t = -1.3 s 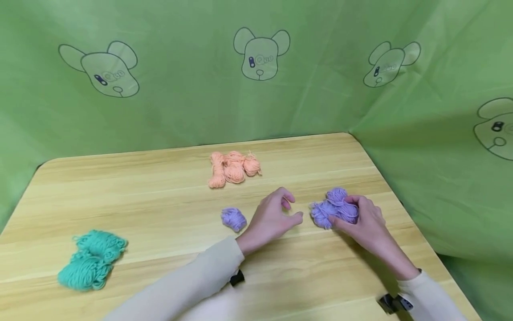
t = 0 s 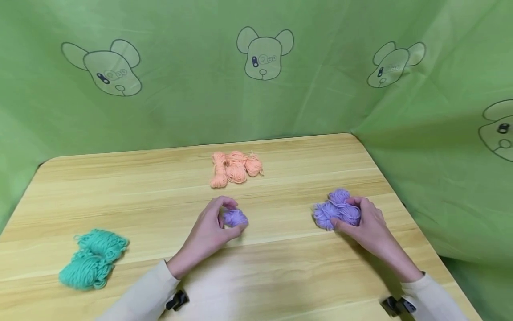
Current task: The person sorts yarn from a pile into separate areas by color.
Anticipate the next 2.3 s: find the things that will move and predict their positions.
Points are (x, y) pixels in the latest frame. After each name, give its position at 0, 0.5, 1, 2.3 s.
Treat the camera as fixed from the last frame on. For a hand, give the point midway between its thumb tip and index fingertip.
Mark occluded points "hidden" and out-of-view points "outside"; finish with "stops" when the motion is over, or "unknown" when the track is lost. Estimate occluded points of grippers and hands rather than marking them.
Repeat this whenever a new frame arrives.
small purple yarn ball: (236, 218) (240, 220) (263, 209) (319, 196)
left hand: (254, 217) (254, 222) (276, 208) (332, 197)

